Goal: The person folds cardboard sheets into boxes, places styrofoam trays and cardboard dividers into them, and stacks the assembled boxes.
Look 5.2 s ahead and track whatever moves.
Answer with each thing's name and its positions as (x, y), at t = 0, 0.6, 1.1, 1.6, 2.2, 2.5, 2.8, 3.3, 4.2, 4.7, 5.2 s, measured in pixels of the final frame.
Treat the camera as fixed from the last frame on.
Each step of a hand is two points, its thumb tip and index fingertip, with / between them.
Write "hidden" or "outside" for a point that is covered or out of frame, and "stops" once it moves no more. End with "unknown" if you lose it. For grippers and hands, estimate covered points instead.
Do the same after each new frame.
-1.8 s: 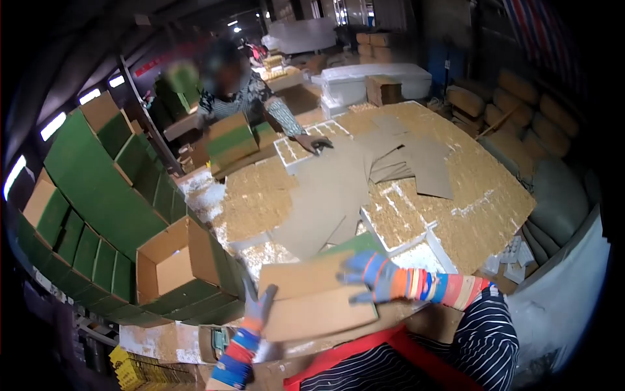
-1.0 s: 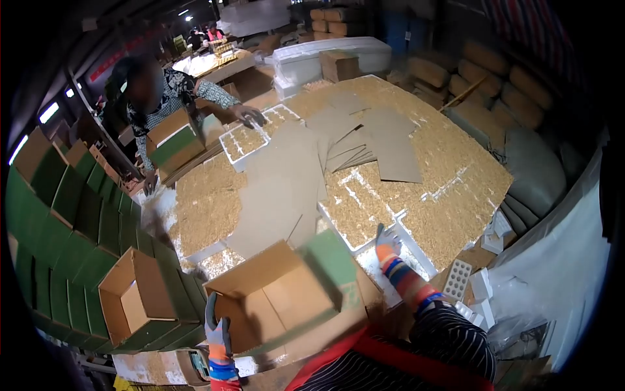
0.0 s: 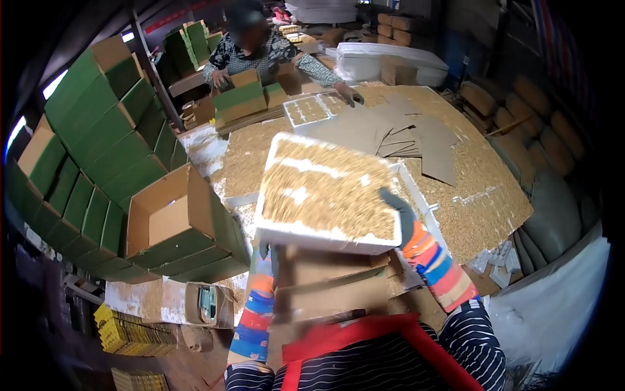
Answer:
green and brown cardboard box: (330, 282) (322, 255) (325, 245) (325, 245) (325, 245) (324, 254) (319, 243) (324, 251) (149, 208) (174, 187) (159, 205)
styrofoam tray with husk filling: (330, 194) (323, 244) (320, 251) (323, 264) (323, 264) (323, 264) hidden hidden hidden hidden hidden
cardboard divider sheet: hidden hidden hidden (316, 184) (323, 158) (314, 261) (321, 247) (327, 250) (149, 200) (168, 168) (150, 200)
left hand: (271, 243)/(268, 229) (262, 245)/(258, 234) (205, 297)/(205, 297) unknown
right hand: (387, 192)/(369, 188) (354, 224)/(349, 220) (345, 256)/(347, 255) unknown

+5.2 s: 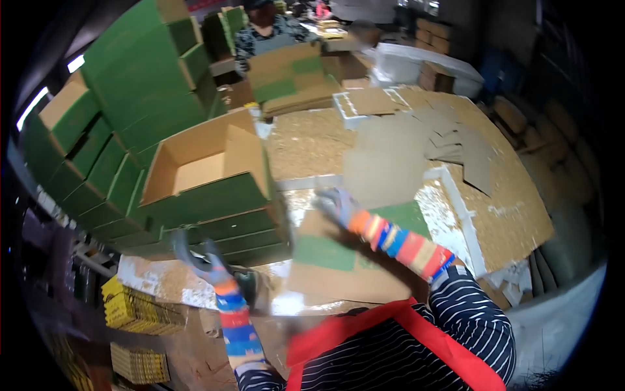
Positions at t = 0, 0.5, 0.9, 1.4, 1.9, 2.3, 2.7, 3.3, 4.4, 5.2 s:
green and brown cardboard box: (353, 254) (369, 256) (366, 249) (353, 237) (362, 251) (364, 236) (377, 236) (379, 239) (384, 240) (384, 240)
styrofoam tray with husk filling: (506, 239) (506, 239) (506, 239) (506, 239) (506, 239) (506, 239) (498, 235) (488, 216) (378, 245) (382, 245)
left hand: (217, 244)/(199, 233) (349, 297)/(356, 269) (339, 204)/(334, 189) (329, 240)/(324, 230) (326, 243)/(295, 225) (322, 274)/(321, 260) (329, 230)/(330, 205) (332, 235)/(332, 209) (237, 272)/(231, 272) (225, 288)/(220, 292)
right hand: (318, 214)/(318, 197) (405, 289)/(398, 275) (400, 230)/(398, 196) (402, 253)/(388, 232) (400, 246)/(392, 220) (411, 254)/(411, 229) (485, 254)/(500, 250) (503, 242)/(501, 233) (407, 244)/(409, 235) (387, 159)/(386, 138)

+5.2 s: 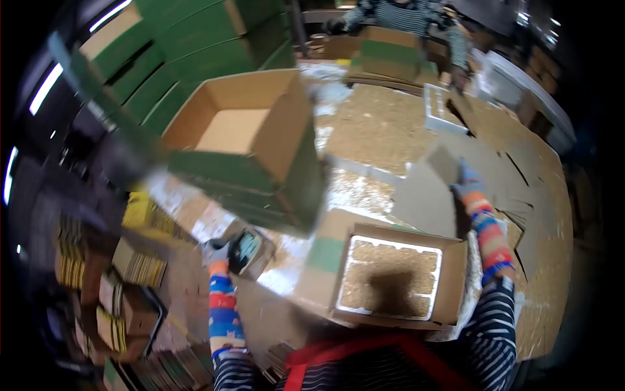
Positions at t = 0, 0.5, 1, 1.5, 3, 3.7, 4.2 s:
green and brown cardboard box: (400, 277) (400, 277) (400, 277) (411, 290) (407, 275) (212, 102) (304, 79)
green and brown cardboard box: hidden hidden hidden hidden hidden (347, 293) (398, 298)
cardboard divider sheet: (430, 191) (402, 216) (407, 284) (413, 293) (401, 276) (236, 85) (263, 87)
left hand: (229, 241)/(223, 242) (363, 311)/(368, 289) (390, 297)/(407, 271) (367, 263)/(375, 242) (371, 273)/(366, 240) (180, 163)/(176, 152) (351, 326)/(376, 285)
right hand: (453, 185)/(462, 161) (458, 255)/(458, 242) (427, 274)/(426, 270) (484, 277)/(492, 258) (436, 276)/(436, 266) (288, 112)/(310, 91) (402, 336)/(403, 318)

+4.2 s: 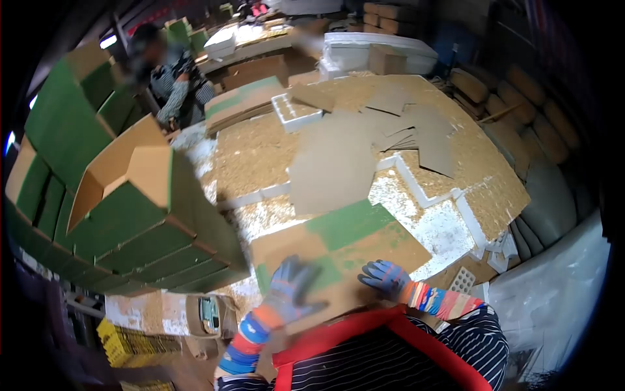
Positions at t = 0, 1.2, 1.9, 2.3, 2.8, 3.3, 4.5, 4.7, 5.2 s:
green and brown cardboard box: (337, 262) (325, 229) (325, 245) (329, 239) (312, 246) (318, 244) (318, 261) (323, 259) (317, 250)
styrofoam tray with husk filling: (435, 184) (435, 184) (435, 184) (435, 184) (435, 184) (406, 229) (317, 241) (321, 240) (321, 252)
left hand: (318, 305)/(309, 263) (250, 243)/(250, 218) (263, 252)/(253, 232) (266, 241)/(258, 222) (254, 249)/(249, 229) (262, 253)/(257, 229) (257, 237)/(254, 230) (260, 240)/(257, 233) (199, 302)/(197, 299)
right hand: (375, 288)/(362, 276) (349, 242)/(337, 223) (356, 238)/(352, 209) (372, 257)/(365, 230) (411, 202)/(415, 199) (432, 207)/(440, 200) (304, 231)/(291, 217) (302, 231)/(285, 219) (339, 255)/(337, 242)

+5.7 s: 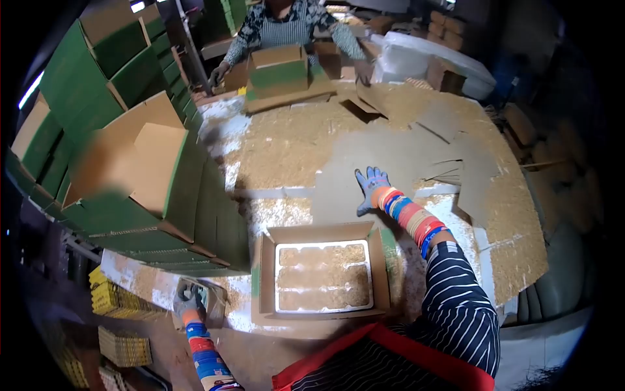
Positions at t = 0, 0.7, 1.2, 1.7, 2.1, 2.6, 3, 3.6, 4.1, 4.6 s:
green and brown cardboard box: (324, 274) (324, 274) (327, 274) (338, 185) (91, 136) (96, 147) stops
green and brown cardboard box: hidden hidden hidden (307, 306) (307, 306) (311, 296) (310, 322) (304, 308) (303, 286) (306, 266)
cardboard divider sheet: (353, 191) (324, 244) (328, 280) (363, 174) (100, 103) hidden hidden hidden hidden hidden
left hand: (192, 290)/(188, 290) (228, 275)/(224, 256) (283, 285)/(280, 267) (224, 238)/(221, 211) (97, 221)/(95, 209) (271, 308)/(261, 283) (306, 321)/(316, 300) (251, 276)/(242, 240) (284, 291)/(235, 258) (256, 284)/(251, 274)
right hand: (362, 207)/(358, 169) (341, 277)/(322, 268) (381, 279)/(370, 269) (408, 248)/(393, 240) (160, 117)/(165, 120) (343, 329)/(331, 300) (385, 282)/(375, 272) (393, 312)/(387, 294) (337, 273)/(335, 246) (367, 277)/(363, 239)

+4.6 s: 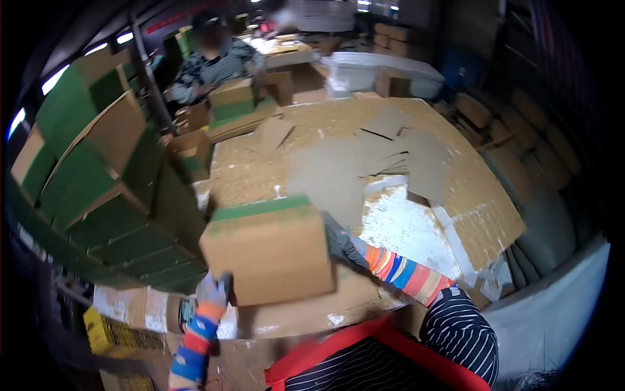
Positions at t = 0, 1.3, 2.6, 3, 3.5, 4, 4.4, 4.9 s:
green and brown cardboard box: (269, 251) (264, 272) (291, 276) (309, 292) (312, 271) stops
styrofoam tray with husk filling: (264, 181) (277, 208) (277, 159) (321, 241) (315, 272) stops
cardboard divider sheet: hidden hidden hidden hidden (352, 191) (352, 191) (358, 203) (386, 192)
left hand: (233, 281)/(228, 274) (221, 280)/(212, 270) (245, 269)/(236, 257) (252, 253)/(254, 246) (258, 247)/(258, 248) (181, 311)/(178, 311) (174, 315)/(166, 313) (281, 263)/(264, 234)
right hand: (321, 252)/(314, 224) (284, 205)/(299, 189) (290, 149)/(285, 156) (318, 219)/(304, 211) (305, 259)/(297, 245) (310, 222)/(311, 212) (374, 208)/(394, 186) (412, 163)/(418, 160)

